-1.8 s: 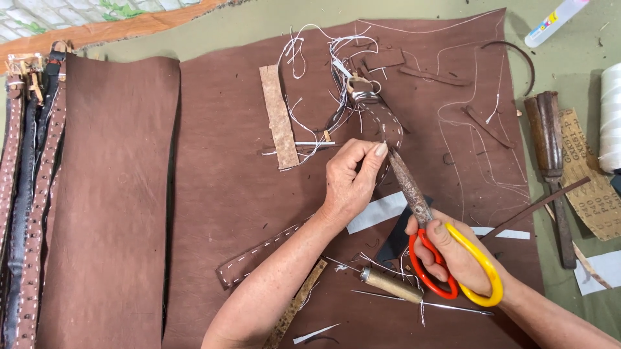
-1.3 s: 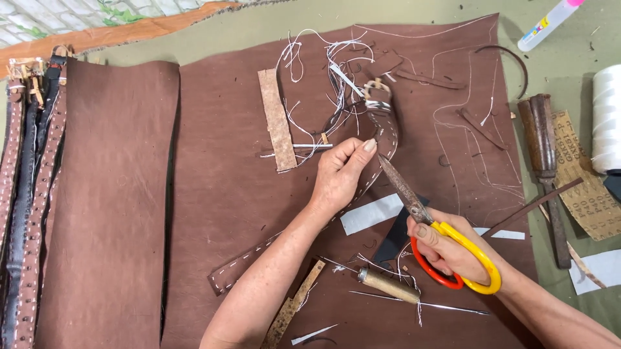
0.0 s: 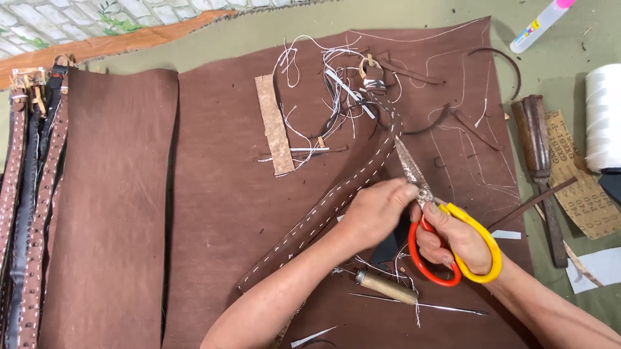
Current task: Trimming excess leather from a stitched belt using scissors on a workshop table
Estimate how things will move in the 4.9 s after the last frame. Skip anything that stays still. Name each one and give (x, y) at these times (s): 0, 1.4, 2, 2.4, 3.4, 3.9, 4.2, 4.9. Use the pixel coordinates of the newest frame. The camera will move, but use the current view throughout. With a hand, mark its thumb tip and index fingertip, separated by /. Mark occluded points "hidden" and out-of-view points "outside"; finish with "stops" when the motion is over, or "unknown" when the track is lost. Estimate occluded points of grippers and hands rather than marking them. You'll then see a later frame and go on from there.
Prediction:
brown leather belt with white stitching and buckle: (340, 195) (340, 195) (379, 151) (378, 161) (366, 160) (366, 166) (367, 166) (373, 163)
left hand: (419, 187)/(416, 195) (404, 180)/(440, 193) (399, 151)/(403, 125) (387, 153)/(388, 123) (374, 154)/(380, 129) (376, 157)/(379, 129) (377, 152)/(379, 133) (377, 152)/(379, 139)
right hand: (428, 203)/(409, 220) (424, 218)/(414, 229) (428, 200)/(415, 216) (424, 207)/(422, 225) (426, 216)/(422, 224) (450, 194)/(416, 227) (429, 215)/(412, 221) (462, 210)/(419, 227)

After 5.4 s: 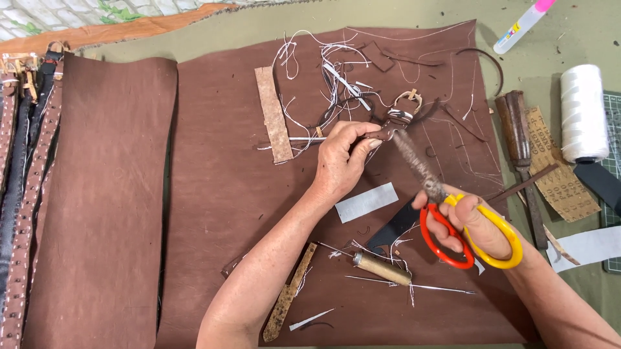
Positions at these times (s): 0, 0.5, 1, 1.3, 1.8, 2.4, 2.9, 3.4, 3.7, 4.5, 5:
scissors with red and yellow handles: (433, 188) (424, 191) (423, 192) (423, 194) (417, 197) (413, 194) (412, 194) (410, 196) (416, 190) (415, 197) (417, 198)
brown leather belt with white stitching and buckle: (372, 152) (372, 151) (372, 151) (375, 140) (374, 143) (374, 143) (375, 144) (376, 156) (374, 158) (377, 143) (377, 143)
left hand: (375, 140)/(376, 127) (376, 139)/(377, 128) (376, 139)/(377, 127) (376, 141)/(377, 129) (371, 146)/(374, 139) stops
right hand: (472, 200)/(415, 206) (458, 189)/(409, 209) (455, 188)/(408, 209) (449, 188)/(411, 211) (434, 192)/(409, 219) (415, 200)/(407, 219) (408, 205)/(415, 219) (403, 209)/(408, 217) (438, 185)/(405, 214) (407, 211)/(411, 219) (408, 213)/(409, 217)

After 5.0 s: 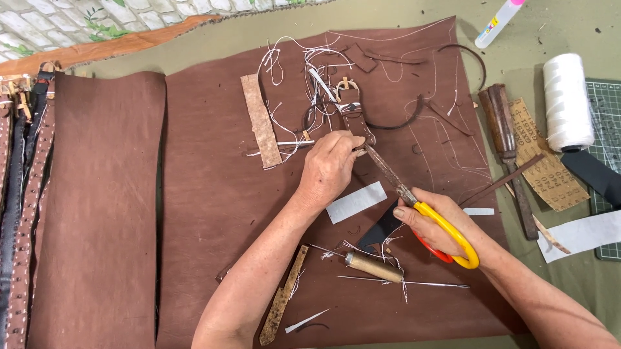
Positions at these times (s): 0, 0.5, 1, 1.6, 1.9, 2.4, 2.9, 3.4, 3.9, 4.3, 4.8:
brown leather belt with white stitching and buckle: (363, 143) (367, 144) (317, 196) (355, 167) (353, 170) (353, 153) (358, 148) (357, 148) (352, 162) (357, 162) (356, 168)
left hand: (361, 149)/(362, 142) (378, 156)/(373, 156) (394, 170)/(378, 168) (363, 149)/(362, 124) (359, 148)/(359, 126) (364, 157)/(367, 132) (363, 151)/(364, 136) stops
right hand: (399, 212)/(400, 216) (399, 204)/(400, 210) (401, 202)/(404, 210) (398, 209)/(395, 216) (411, 205)/(403, 220) (412, 207)/(406, 219) (394, 218)/(399, 214) (399, 218)/(400, 221) (402, 222)/(398, 227) (401, 214)/(396, 222) (395, 218)/(392, 227)

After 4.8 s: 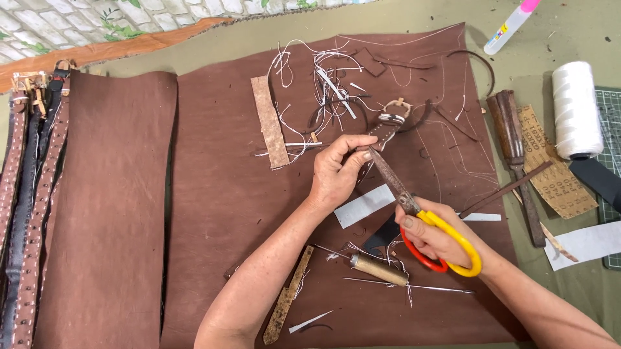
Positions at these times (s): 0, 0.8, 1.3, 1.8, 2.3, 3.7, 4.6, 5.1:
scissors with red and yellow handles: (408, 203) (417, 208) (421, 212) (415, 200) (414, 202) stops
brown leather belt with white stitching and buckle: (365, 168) (357, 179) (354, 185) (360, 177) (365, 169) (365, 167) (370, 154) (364, 167)
left hand: (372, 151)/(375, 137) (371, 159)/(376, 147) (373, 167)/(377, 154) (372, 153)/(373, 132) (376, 150)/(375, 132) (372, 150)/(372, 135) (365, 158)/(374, 150) (370, 160)/(374, 148)
right hand: (402, 218)/(398, 227) (428, 218)/(415, 236) (436, 218)/(422, 240) (428, 207)/(410, 225) (414, 222)/(405, 221) (421, 223)/(406, 222) (410, 227)/(408, 222) (405, 226)/(410, 225)

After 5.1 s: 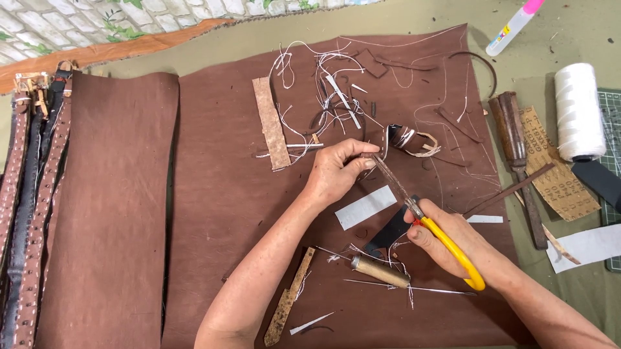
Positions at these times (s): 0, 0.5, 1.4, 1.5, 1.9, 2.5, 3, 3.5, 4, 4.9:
brown leather belt with white stitching and buckle: (366, 169) (373, 155) (376, 146) (337, 193) (337, 193) (337, 193) (337, 193) (364, 161) (367, 177) (366, 183)
left hand: (372, 162)/(376, 150) (375, 157)/(377, 145) (388, 160)/(378, 157) (402, 189)/(387, 192) (392, 172)/(424, 161) (394, 187)/(426, 190) (404, 182)/(433, 186) (390, 168)/(371, 136) (383, 159)/(384, 143) (374, 151)/(380, 142)
right hand: (407, 228)/(412, 227) (406, 227)/(408, 221) (408, 215)/(411, 218) (412, 214)/(415, 218) (415, 210)/(415, 231) (426, 217)/(410, 239) (420, 222)/(412, 233) (416, 220)/(410, 235) (446, 209)/(410, 234) (459, 206)/(419, 240)

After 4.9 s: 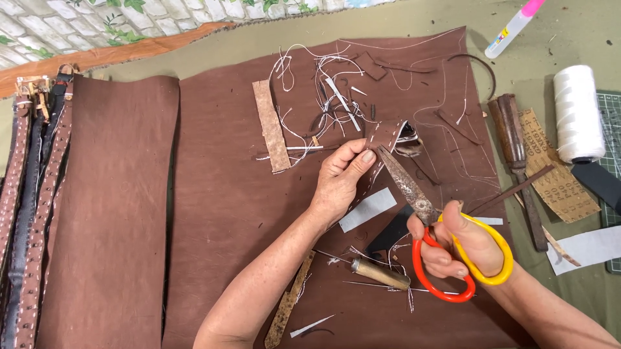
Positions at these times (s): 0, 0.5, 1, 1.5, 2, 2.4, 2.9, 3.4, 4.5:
brown leather belt with white stitching and buckle: (364, 182) (364, 184) (368, 185) (366, 187) (368, 186) (371, 184) (372, 186) (375, 187) (371, 193)
left hand: (372, 150)/(378, 141) (362, 144)/(371, 144) (366, 145)/(373, 142) (362, 147)/(370, 142) (363, 148)/(370, 138) (368, 154)/(373, 144) (369, 154)/(371, 167) (370, 149)/(371, 165) (378, 168)/(383, 134)
right hand: (456, 204)/(416, 238) (434, 211)/(406, 236) (416, 226)/(401, 230) (433, 226)/(406, 241) (429, 220)/(400, 232) (430, 218)/(401, 232) (418, 221)/(403, 236) (414, 224)/(402, 232) (425, 222)/(411, 236)

